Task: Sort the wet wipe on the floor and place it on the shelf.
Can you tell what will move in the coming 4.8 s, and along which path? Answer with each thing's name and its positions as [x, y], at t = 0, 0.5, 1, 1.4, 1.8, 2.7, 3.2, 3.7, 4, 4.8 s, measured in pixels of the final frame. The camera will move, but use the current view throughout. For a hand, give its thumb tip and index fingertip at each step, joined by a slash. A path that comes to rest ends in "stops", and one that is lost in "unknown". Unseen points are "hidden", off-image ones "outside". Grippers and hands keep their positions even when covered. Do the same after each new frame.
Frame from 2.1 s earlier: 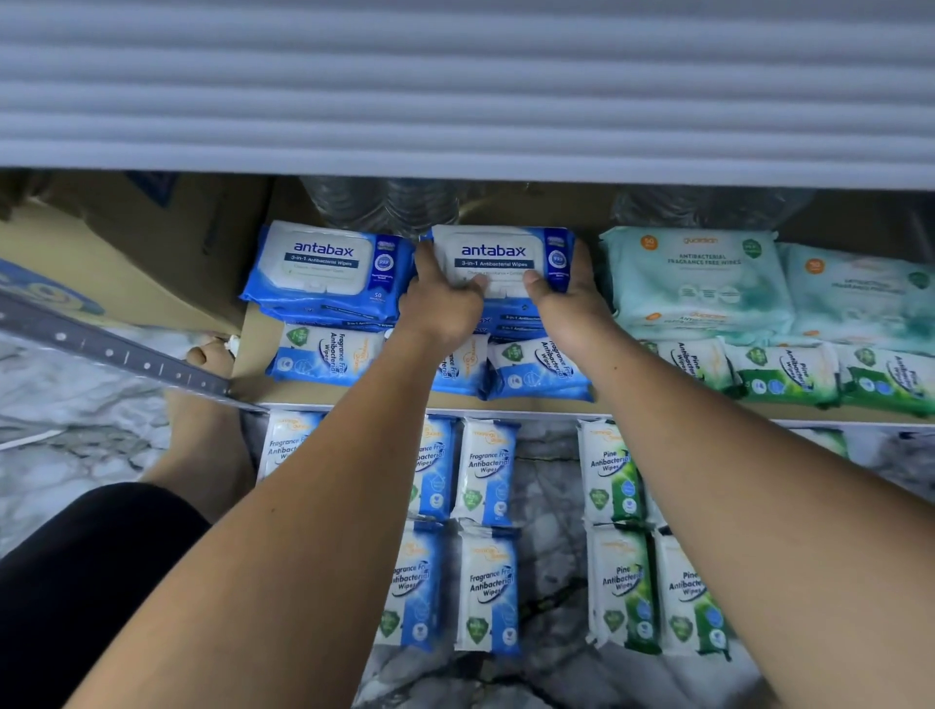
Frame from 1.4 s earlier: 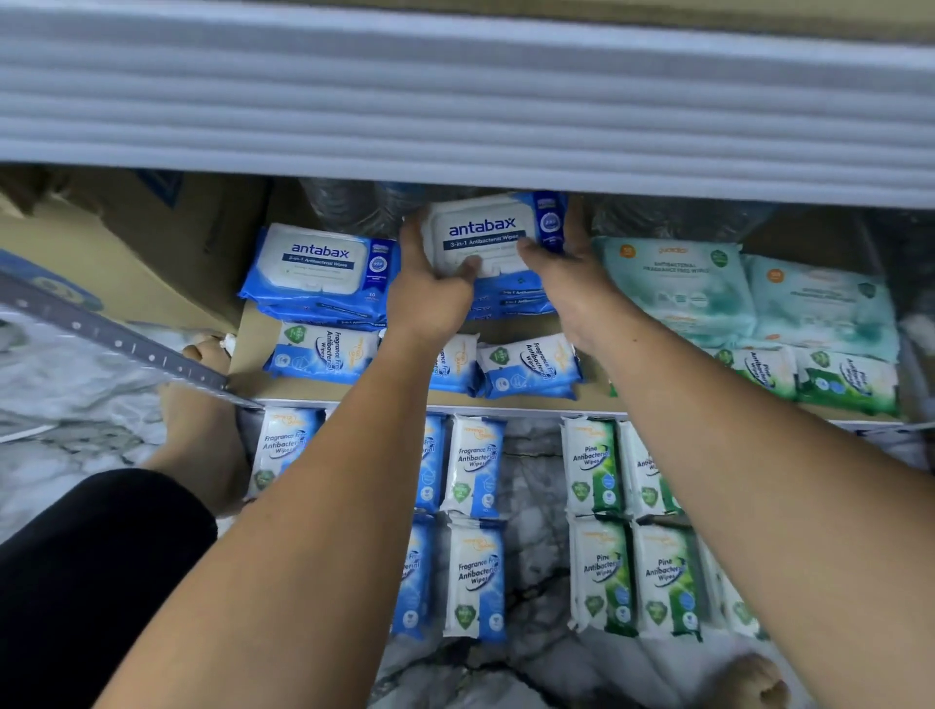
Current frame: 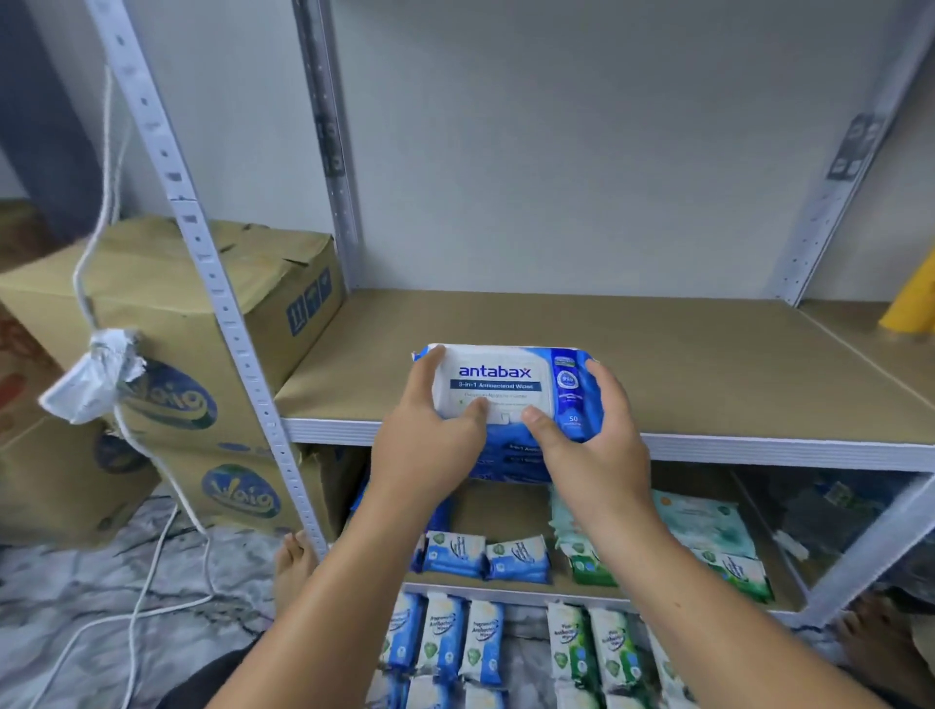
stack of three blue Antabax wipe packs: [507, 402] [500, 352] [490, 350] [490, 350] [485, 321] [482, 281] stops
stack of two blue Antabax wipe packs: [435, 515] [435, 515] [435, 515] [435, 515] [435, 515] [435, 515] [435, 515] [435, 515] [435, 515] [402, 493]
left hand: [478, 393]/[444, 342] [475, 331]/[446, 307] [480, 378]/[469, 325] [454, 379]/[469, 341] [447, 345]/[465, 311] [452, 300]/[465, 271] [453, 302]/[455, 261] [432, 382]/[448, 350] [397, 491]/[422, 477] [373, 488]/[362, 472]
right hand: [533, 410]/[586, 357] [519, 336]/[554, 321] [505, 395]/[514, 330] [510, 418]/[509, 353] [502, 357]/[499, 308] [495, 304]/[494, 262] [504, 310]/[518, 260] [513, 400]/[499, 369] [472, 522]/[460, 517] [436, 510]/[447, 491]

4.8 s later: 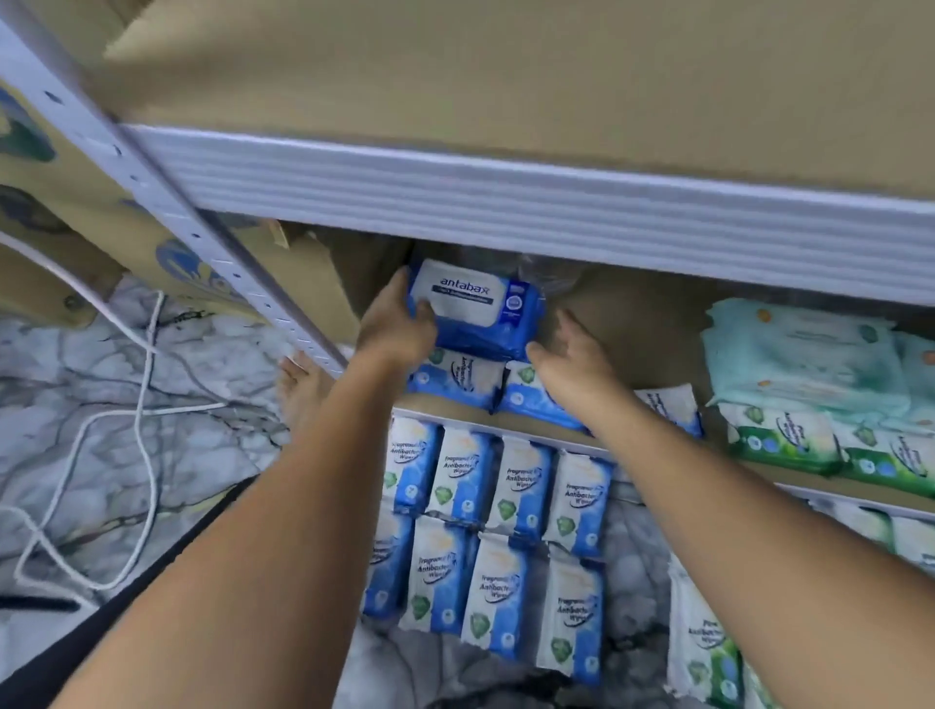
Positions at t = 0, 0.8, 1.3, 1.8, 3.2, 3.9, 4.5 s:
stack of two blue Antabax wipe packs: [472, 304] [483, 304] [509, 333] [577, 429] outside outside outside
left hand: [424, 296]/[405, 265] [459, 298]/[434, 274] [482, 335]/[454, 311] [556, 532]/[455, 427] outside outside outside
right hand: [532, 343]/[548, 309] [510, 321]/[520, 297] [527, 342]/[589, 291] [682, 521]/[808, 374] unknown

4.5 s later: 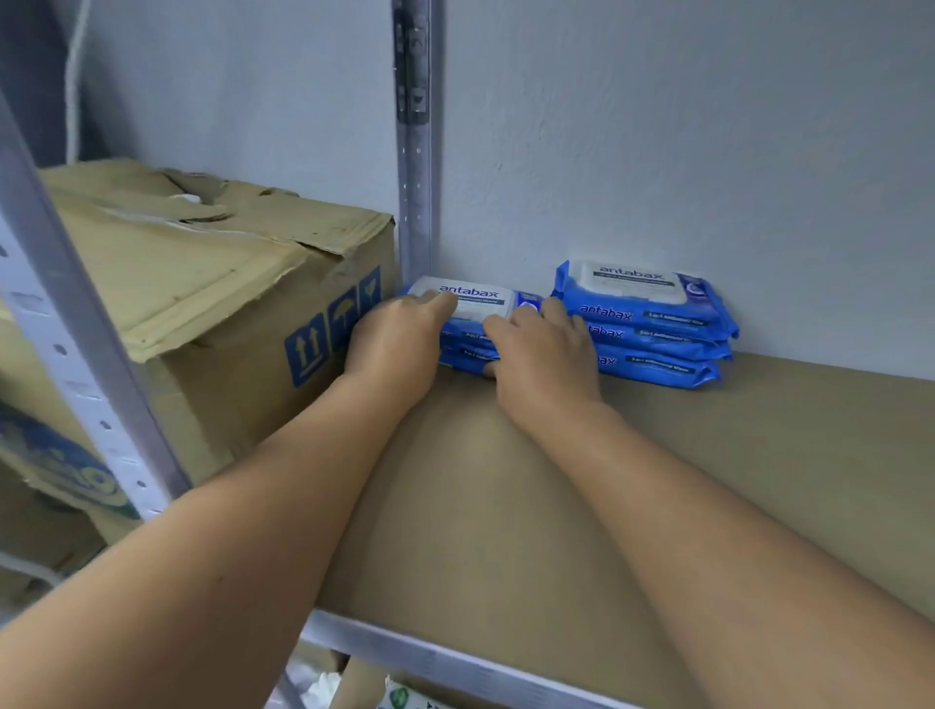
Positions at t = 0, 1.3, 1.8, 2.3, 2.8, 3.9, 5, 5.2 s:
small blue-and-white wipe pack stack: outside outside outside outside outside outside [575, 591] [549, 563]
small blue-and-white wipe pack stack: outside outside outside outside outside outside [733, 606] [672, 576]
left hand: [423, 338]/[434, 324] [541, 592]/[550, 532] outside outside outside outside [554, 534]/[508, 462] [528, 506]/[533, 513]
right hand: [501, 357]/[499, 340] [798, 654]/[731, 527] outside outside outside outside [738, 571]/[772, 508] [651, 548]/[693, 506]

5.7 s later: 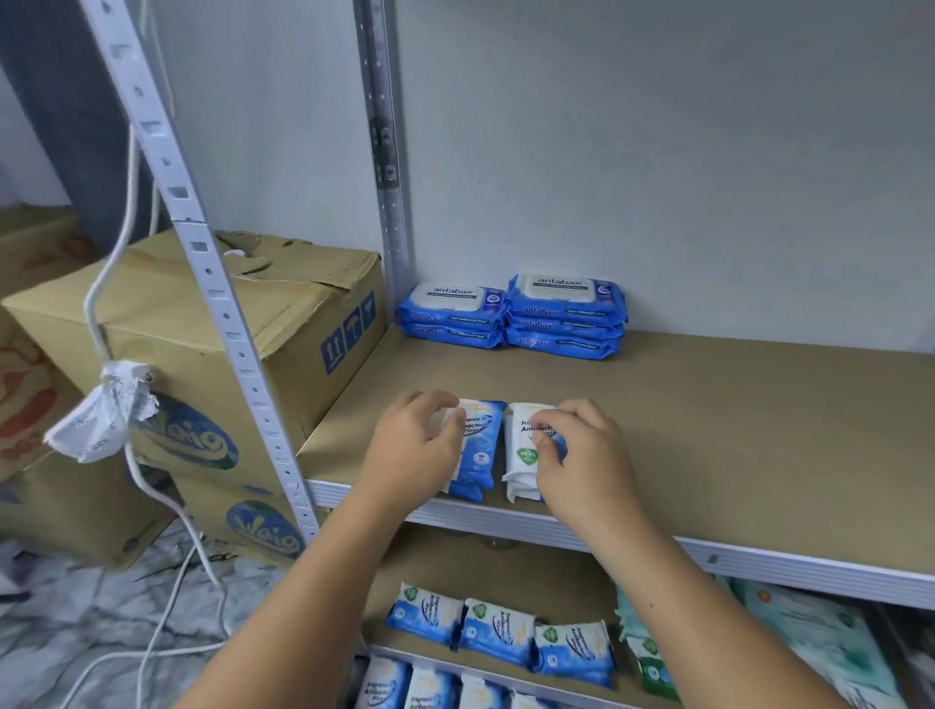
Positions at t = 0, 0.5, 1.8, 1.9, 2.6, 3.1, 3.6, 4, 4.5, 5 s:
small blue-and-white wipe pack stack: [473, 446] [467, 445] [398, 377] [396, 368] [399, 343] [391, 348] stops
small blue-and-white wipe pack stack: [532, 449] [525, 449] [437, 384] [433, 371] [434, 347] stops
left hand: [458, 406]/[461, 399] [459, 484]/[478, 441] [378, 414]/[391, 387] [379, 402]/[389, 384] [388, 378]/[397, 350] [385, 442]/[401, 386] outside outside outside outside
right hand: [541, 435]/[530, 425] [540, 438]/[521, 430] [428, 408]/[418, 384] [426, 397]/[416, 378] [427, 375]/[421, 351] [457, 443]/[454, 411] outside/[475, 698] outside outside outside

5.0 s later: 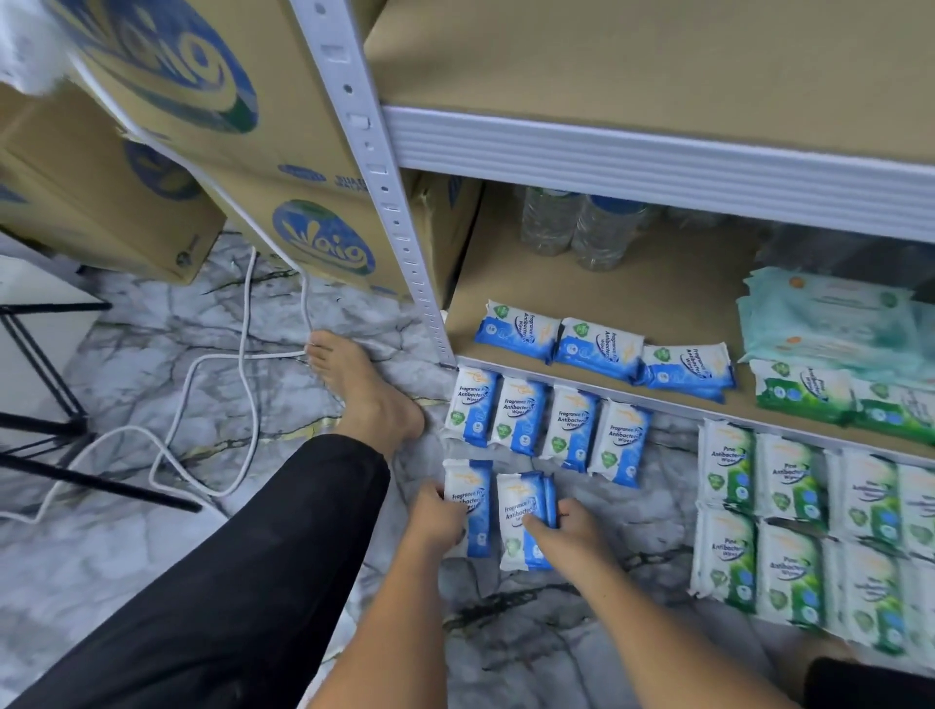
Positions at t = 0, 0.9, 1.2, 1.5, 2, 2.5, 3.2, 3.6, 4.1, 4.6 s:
small blue-and-white wipe pack stack: [467, 506] [751, 162] outside [779, 50] [772, 60] [791, 45] outside outside outside outside
small blue-and-white wipe pack stack: [526, 520] outside outside outside outside [934, 51] [864, 5] outside outside outside
left hand: [454, 515]/[455, 501] [917, 68]/outside outside outside outside [861, 93]/outside [770, 56]/outside outside outside outside
right hand: [526, 514]/[541, 521] outside outside outside outside outside outside outside outside outside

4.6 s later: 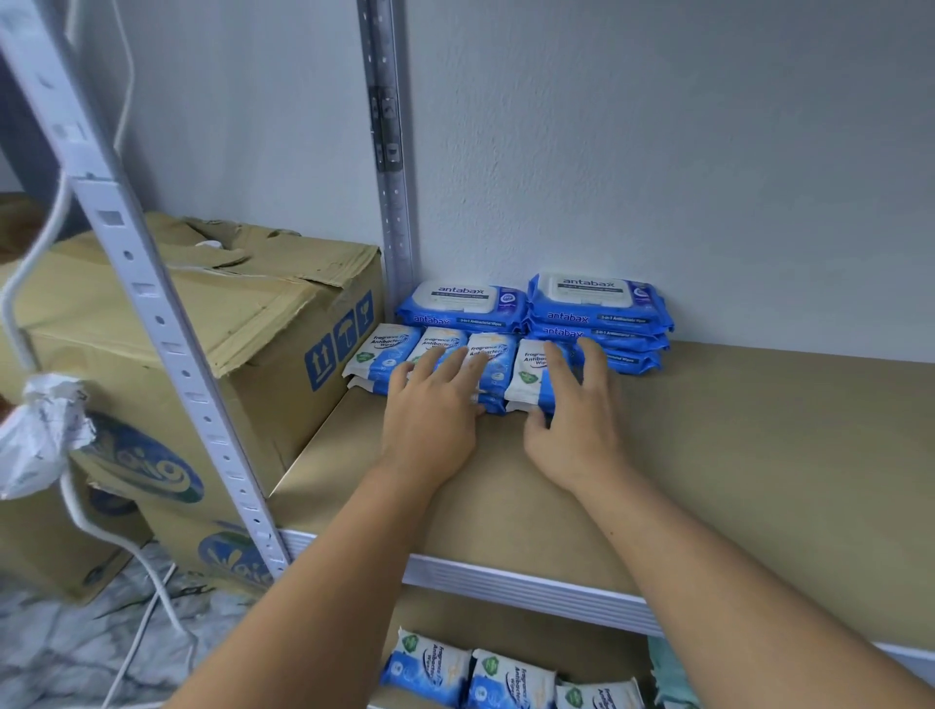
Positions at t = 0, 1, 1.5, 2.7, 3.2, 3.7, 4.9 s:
small blue-and-white wipe pack stack: outside outside outside outside outside outside [624, 522]
small blue-and-white wipe pack stack: outside outside outside outside outside outside [747, 544]
left hand: [474, 408]/[477, 360] outside outside outside outside outside [604, 508]/[616, 475]
right hand: [534, 412]/[549, 350] outside outside outside outside outside/[884, 707] [788, 553]/[738, 521]

